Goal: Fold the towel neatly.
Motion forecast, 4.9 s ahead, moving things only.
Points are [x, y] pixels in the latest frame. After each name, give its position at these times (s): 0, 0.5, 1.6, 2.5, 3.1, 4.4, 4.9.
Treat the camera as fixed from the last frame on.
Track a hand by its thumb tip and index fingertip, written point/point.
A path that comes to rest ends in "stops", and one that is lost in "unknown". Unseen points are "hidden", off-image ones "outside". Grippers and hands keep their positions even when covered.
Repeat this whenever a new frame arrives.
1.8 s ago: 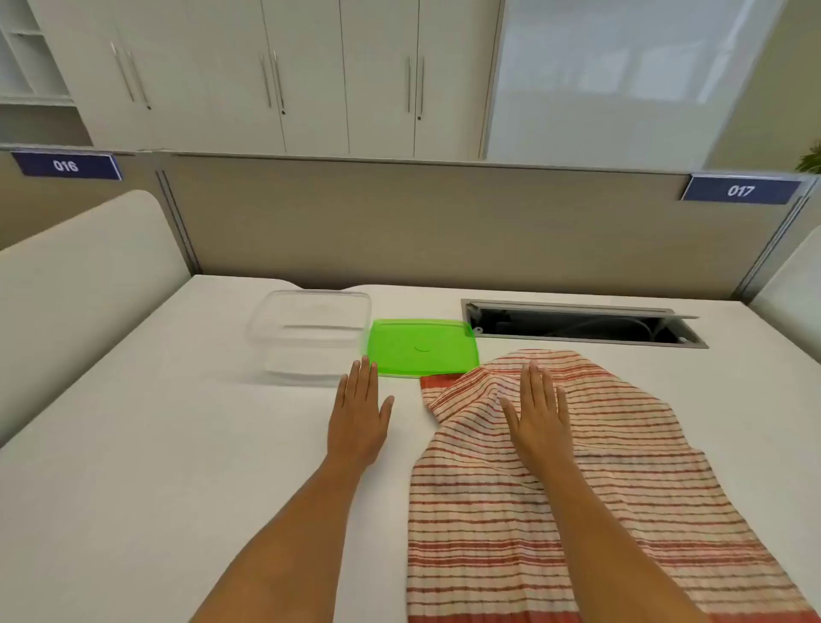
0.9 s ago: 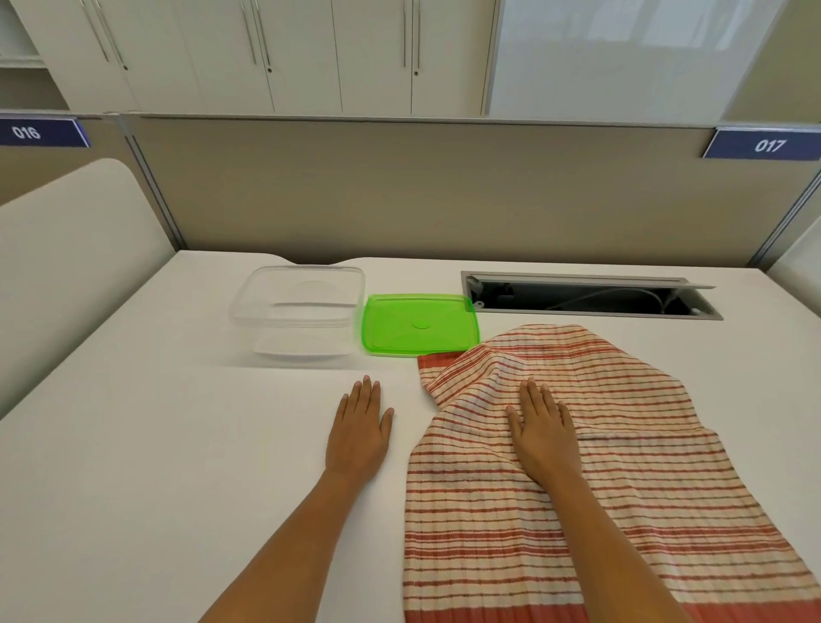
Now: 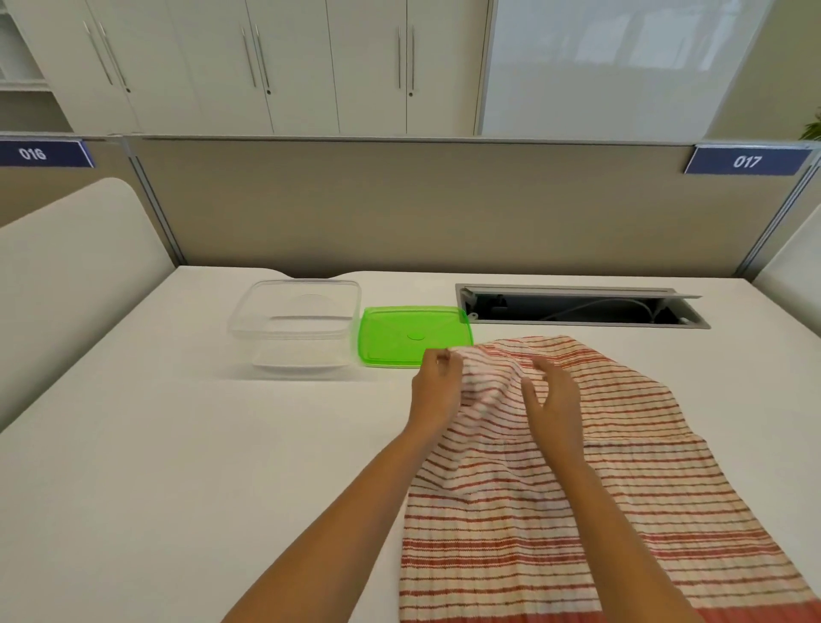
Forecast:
red and white striped towel: [545, 486] [525, 469] [455, 359] [441, 383] [436, 385] [517, 279] [534, 285]
left hand: [455, 351]/[454, 354] [493, 246]/[508, 249] [316, 227]/[309, 226] [424, 217]/[442, 214] [422, 219]/[442, 218] [552, 321]/[510, 349] [334, 336]/[348, 333]
right hand: [526, 377]/[533, 358] [502, 267]/[507, 271] [632, 206]/[644, 204] [448, 196]/[447, 189] [443, 214]/[439, 185] [485, 28]/[494, 9] [711, 45]/[721, 38]

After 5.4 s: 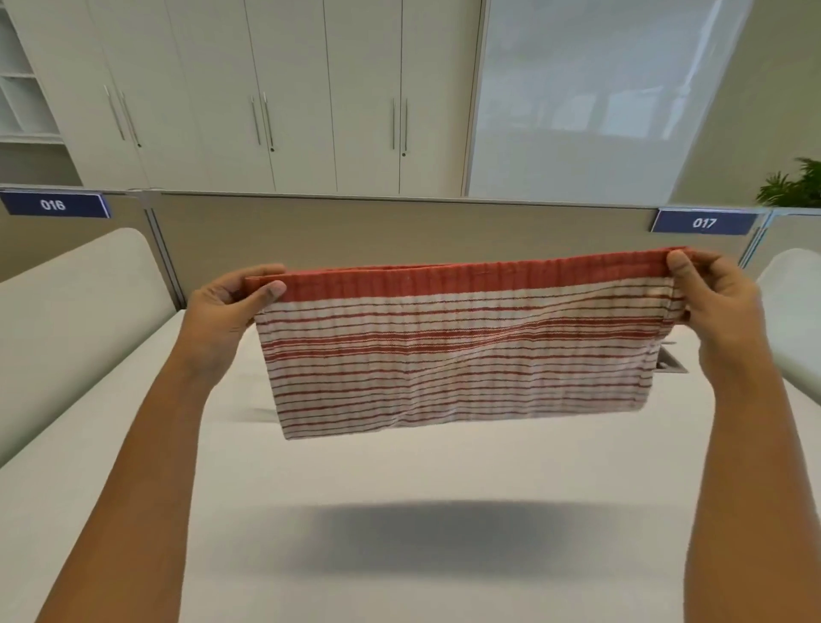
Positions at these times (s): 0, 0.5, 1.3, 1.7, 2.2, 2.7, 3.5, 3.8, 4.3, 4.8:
red and white striped towel: [468, 344] [471, 353] [465, 493] [463, 493] [446, 491] [393, 481] [377, 483] [384, 483] [399, 498] [408, 490]
left hand: [281, 287]/[284, 266] [305, 327]/[312, 315] [333, 458]/[318, 452] [351, 461]/[343, 471] [336, 451]/[334, 426] [335, 440]/[341, 420] [335, 438]/[338, 428] [324, 437]/[324, 421] [336, 474]/[308, 447] [360, 427]/[353, 417]
right hand: [680, 251]/[674, 250] [663, 337]/[663, 317] [625, 472]/[625, 464] [572, 476]/[589, 486] [559, 425]/[564, 423] [385, 410]/[388, 404] [392, 429]/[396, 405] [422, 458]/[434, 433] [451, 453]/[453, 444] [450, 421]/[432, 410]

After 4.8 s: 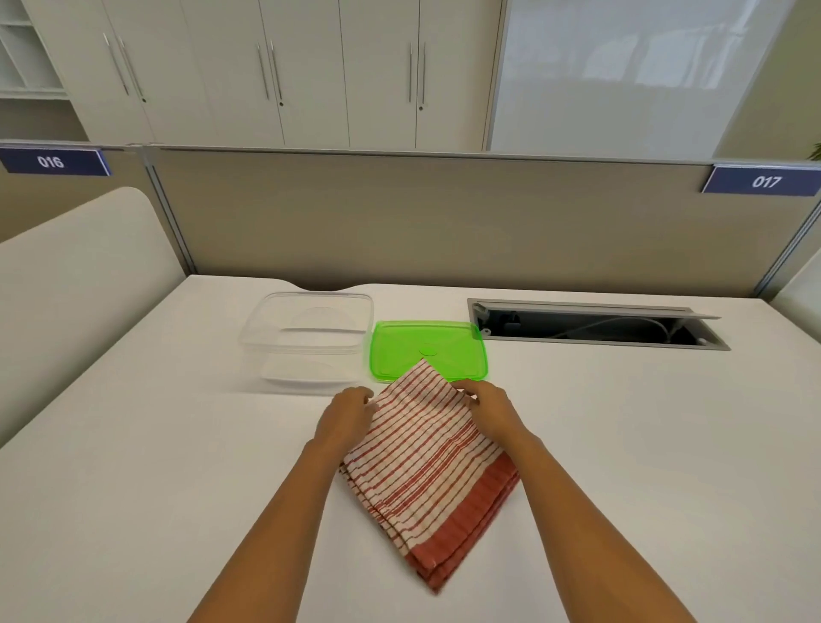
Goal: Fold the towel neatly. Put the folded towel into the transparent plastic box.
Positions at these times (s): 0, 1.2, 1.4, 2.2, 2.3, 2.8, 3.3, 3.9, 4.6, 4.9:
red and white striped towel: [426, 469] [413, 463] [413, 459] [427, 467] [431, 464] [424, 395] [418, 393] [387, 376] [324, 306] [312, 323]
left hand: [375, 403]/[368, 392] [329, 399]/[349, 432] [351, 403]/[351, 435] [404, 407]/[402, 401] [412, 401]/[411, 387] [379, 344]/[376, 333] [358, 356]/[359, 355] [320, 339]/[309, 340] [278, 295]/[280, 279] [279, 318]/[283, 297]
right hand: [471, 398]/[451, 386] [392, 479]/[375, 457] [366, 501]/[372, 464] [418, 428]/[433, 386] [418, 427]/[432, 389] [475, 410]/[476, 400] [501, 372]/[495, 367] [446, 350]/[455, 350] [375, 295]/[375, 277] [352, 302]/[348, 298]

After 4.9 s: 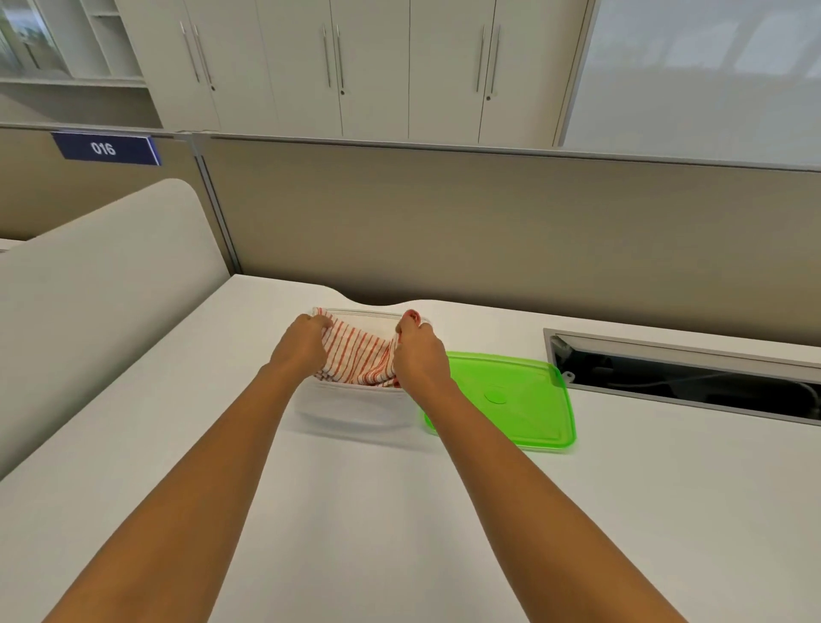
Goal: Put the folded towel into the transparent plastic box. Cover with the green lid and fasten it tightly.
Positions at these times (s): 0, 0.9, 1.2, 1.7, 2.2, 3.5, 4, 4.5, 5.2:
red and white striped towel: [359, 353] [370, 371] [347, 376] stops
green plastic lid: [500, 401] [500, 401] [499, 401] [509, 404] [498, 380] [390, 347] [365, 342] [360, 349] [359, 350]
left hand: [321, 344]/[327, 317] [336, 338]/[334, 337] [353, 352]/[349, 344] [360, 372]/[360, 358] [411, 344]/[418, 337] [305, 346]/[312, 327] [287, 337]/[285, 328] [287, 342]/[286, 336] [283, 334]/[286, 342]
right hand: [409, 334]/[404, 327] [467, 351]/[452, 336] [502, 432]/[504, 413] [549, 460]/[530, 444] [528, 323]/[518, 292] [470, 358]/[468, 334] [429, 352]/[433, 344] [422, 357]/[428, 347] [428, 337]/[447, 331]

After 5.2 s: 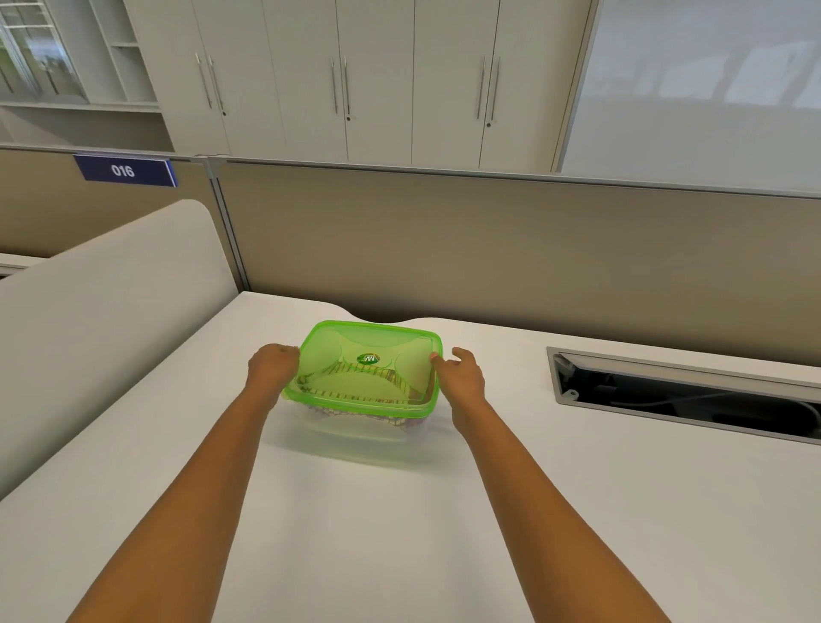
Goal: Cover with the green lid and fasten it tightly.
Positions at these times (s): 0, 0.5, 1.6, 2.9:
left hand: [292, 350]/[294, 358] [320, 322]/[314, 329] [318, 317]/[314, 330] [296, 335]/[308, 330]
right hand: [434, 353]/[452, 348] [437, 339]/[433, 338] [430, 334]/[432, 345] [432, 358]/[443, 354]

